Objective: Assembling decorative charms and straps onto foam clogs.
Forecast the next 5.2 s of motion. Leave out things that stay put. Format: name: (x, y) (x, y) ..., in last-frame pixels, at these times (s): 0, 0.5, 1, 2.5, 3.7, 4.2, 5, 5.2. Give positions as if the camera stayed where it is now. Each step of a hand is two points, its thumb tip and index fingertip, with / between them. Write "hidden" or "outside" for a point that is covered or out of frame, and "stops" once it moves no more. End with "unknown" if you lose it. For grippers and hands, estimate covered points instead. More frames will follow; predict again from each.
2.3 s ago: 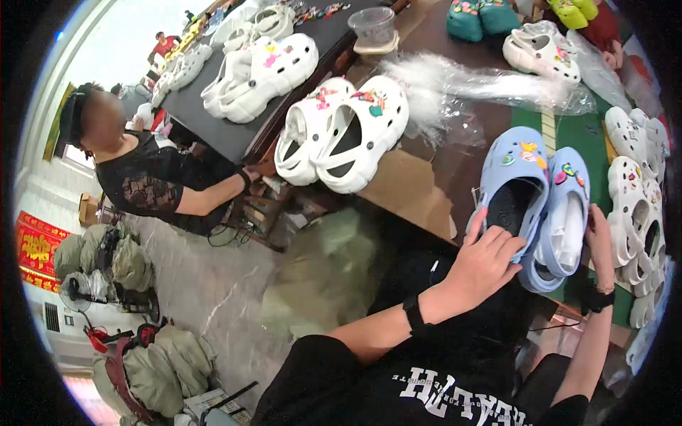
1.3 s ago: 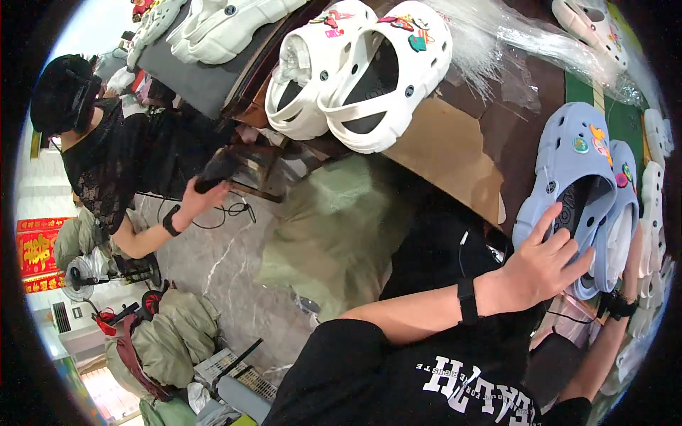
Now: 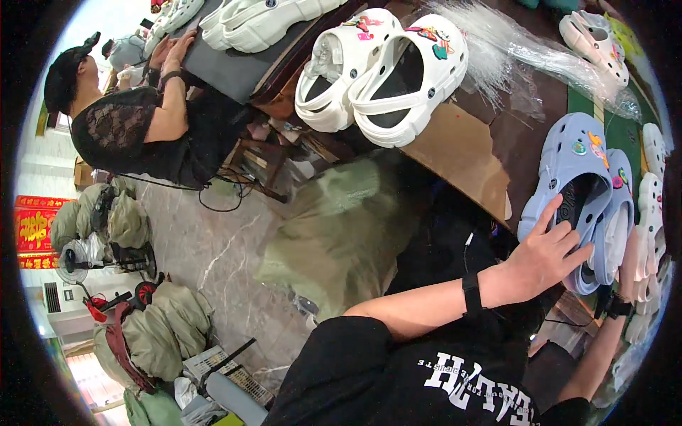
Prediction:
left hand: (568, 260)/(585, 247) (262, 165)/(264, 163) (225, 174)/(223, 167) (198, 160)/(195, 156) (280, 200)/(283, 194) (294, 207)/(295, 199) (305, 215)/(307, 207) (311, 212)/(313, 204)

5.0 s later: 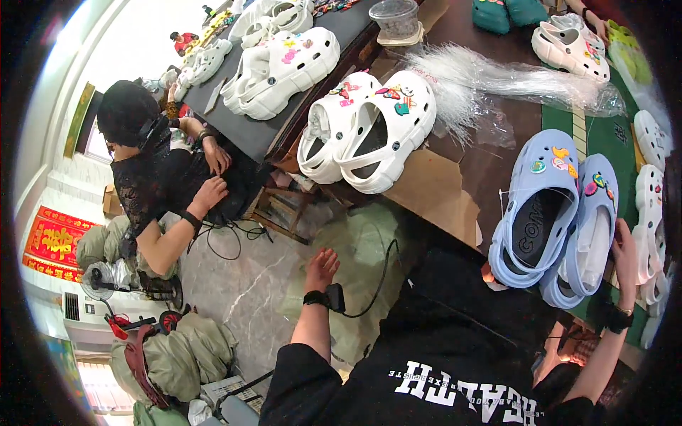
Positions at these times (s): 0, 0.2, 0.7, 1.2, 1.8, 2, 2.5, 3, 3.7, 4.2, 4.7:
light blue clog with black insole: (538, 207) (538, 207) (538, 207) (530, 191) (527, 193) (524, 190) (540, 187) stops
thin clear plastic tie: hidden hidden hidden hidden hidden (641, 180) (569, 272) hidden hidden hidden hidden
left hand: (320, 253)/(323, 247) (324, 250)/(327, 244) (457, 225)/(466, 195) (499, 202)/(500, 162) (483, 190)/(492, 175) (478, 185)/(487, 173) (501, 253)/(511, 236) (532, 261)/(536, 240) (554, 265)/(551, 242) (556, 248)/(549, 230) (550, 256)/(549, 238)
right hand: (611, 239)/(610, 224) (615, 242)/(617, 226) (602, 239)/(606, 228) (606, 254)/(604, 232) (618, 125)/(607, 115) unknown

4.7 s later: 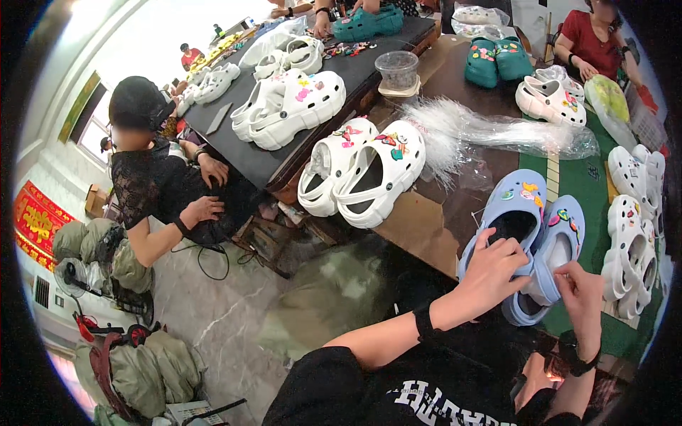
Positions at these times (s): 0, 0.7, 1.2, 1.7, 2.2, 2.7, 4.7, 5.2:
light blue clog with white stuffing: (554, 250) (555, 248) (553, 251) (552, 254) (566, 228) (557, 249) stops
thin clear plastic tie: hidden hidden hidden (512, 237) (514, 249) (516, 261) hidden (528, 249)
left hand: (523, 280)/(521, 265) (518, 273)/(519, 262) (510, 254)/(509, 250) (499, 220)/(498, 214) (544, 259)/(549, 246) (477, 260)/(485, 240) (232, 233)/(241, 224) (432, 261)/(443, 253)
right hand: (560, 280)/(563, 275) (548, 277)/(548, 270) (549, 275)/(546, 269) (560, 279)/(563, 274) (549, 259)/(546, 265) (546, 265)/(539, 272) (555, 264)/(549, 275) (539, 261)/(541, 255)

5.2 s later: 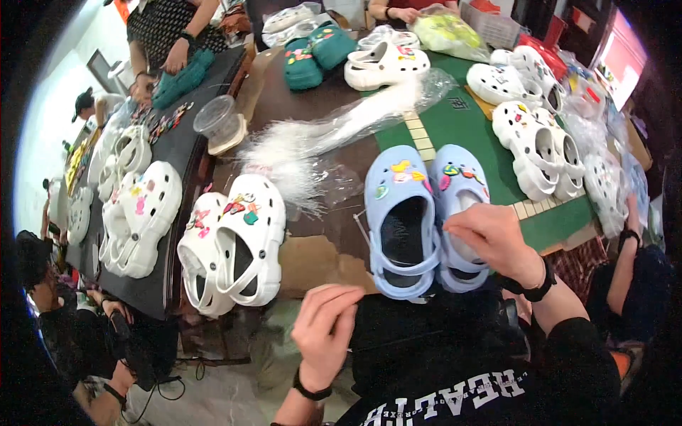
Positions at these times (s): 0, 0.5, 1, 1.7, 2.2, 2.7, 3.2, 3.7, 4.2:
thin clear plastic tie: (435, 229) (458, 244) (448, 234) (433, 220) (426, 223) (423, 229) (431, 225) (444, 223) (443, 224)
left hand: (349, 301)/(353, 291) (415, 251)/(419, 242) (321, 234)/(327, 220) (420, 234)/(422, 229) (419, 237)/(421, 230) (419, 237)/(417, 234) (420, 240)/(422, 237) (436, 238)/(435, 233) (435, 237)/(432, 231)
right hand: (453, 233)/(451, 226) (485, 250)/(492, 242) (532, 234)/(532, 231) (459, 229)/(451, 218) (448, 224)/(444, 225) (439, 239)/(437, 234) (447, 226)/(443, 220) (456, 222)/(451, 217) (453, 220)/(450, 217)

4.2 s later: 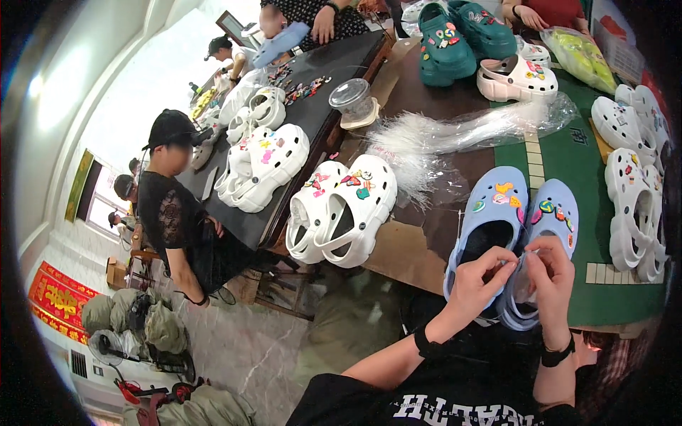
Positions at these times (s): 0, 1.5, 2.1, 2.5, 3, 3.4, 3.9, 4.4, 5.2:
light blue clog with black insole: (491, 229) (491, 229) (491, 233) (486, 238) (505, 265) (574, 230) (586, 218) (601, 215) (601, 215)
light blue clog with white stuffing: (549, 229) (549, 229) (546, 245) (544, 247) (561, 254) (618, 213) (623, 213) (636, 221) (636, 221)
thin clear plastic tie: hidden hidden hidden (420, 239) (454, 269) (536, 242) (542, 213) (544, 207) (567, 252)
left hand: (510, 266)/(511, 259) (495, 265)/(498, 261) (196, 313)/(199, 302) (418, 258)/(421, 257) (452, 266)/(455, 270) (533, 244)/(531, 252) (546, 222)/(547, 226) (545, 215)/(544, 219) (574, 226)/(571, 230)
right hand: (531, 255)/(530, 251) (538, 256)/(533, 247) (484, 274)/(491, 270) (496, 268)/(500, 260) (519, 292)/(523, 280) (593, 238)/(591, 237) (591, 230)/(594, 228) (663, 231)/(666, 221) (635, 250)/(635, 243)

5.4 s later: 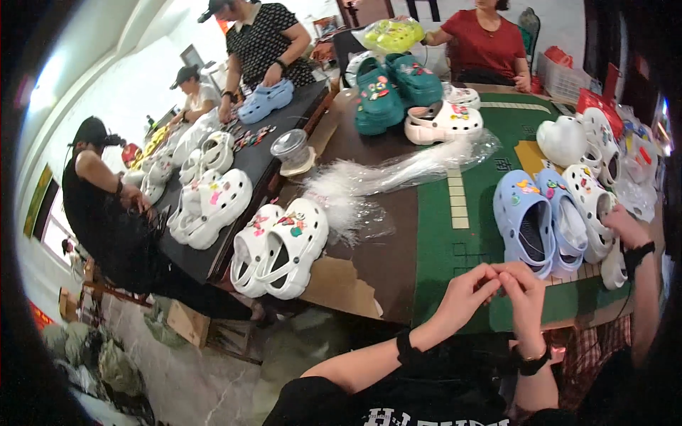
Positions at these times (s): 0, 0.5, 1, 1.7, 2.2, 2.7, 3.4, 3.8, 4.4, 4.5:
white charm clog with plastic stuffing: (253, 248) (252, 241) (259, 235) (401, 238) (426, 233) (416, 246) (405, 254) stops
white charm clog with black insole: (293, 247) (293, 247) (297, 246) (450, 266) (464, 271) (454, 271) stops
thin clear plastic tie: (498, 275) (485, 277) (475, 279) (502, 268) (488, 280) (490, 276) (390, 292) (426, 159) (405, 195) (396, 213)
left hand: (498, 282)/(494, 286) (266, 257)/(261, 255) (273, 253)/(256, 254) (397, 269)/(384, 267) (426, 262)/(419, 249) (403, 276)/(407, 267) (332, 276)/(333, 279) (354, 252)/(354, 244) (343, 234)/(342, 232) (336, 228)/(336, 227)
right hand: (504, 276)/(499, 271) (503, 271)/(496, 278) (486, 284)/(478, 281) (507, 279)/(501, 272) (496, 290)/(493, 283) (502, 283)/(497, 275) (463, 301)/(457, 291) (434, 162)/(432, 159) (420, 198)/(416, 190) (412, 217)/(407, 211)

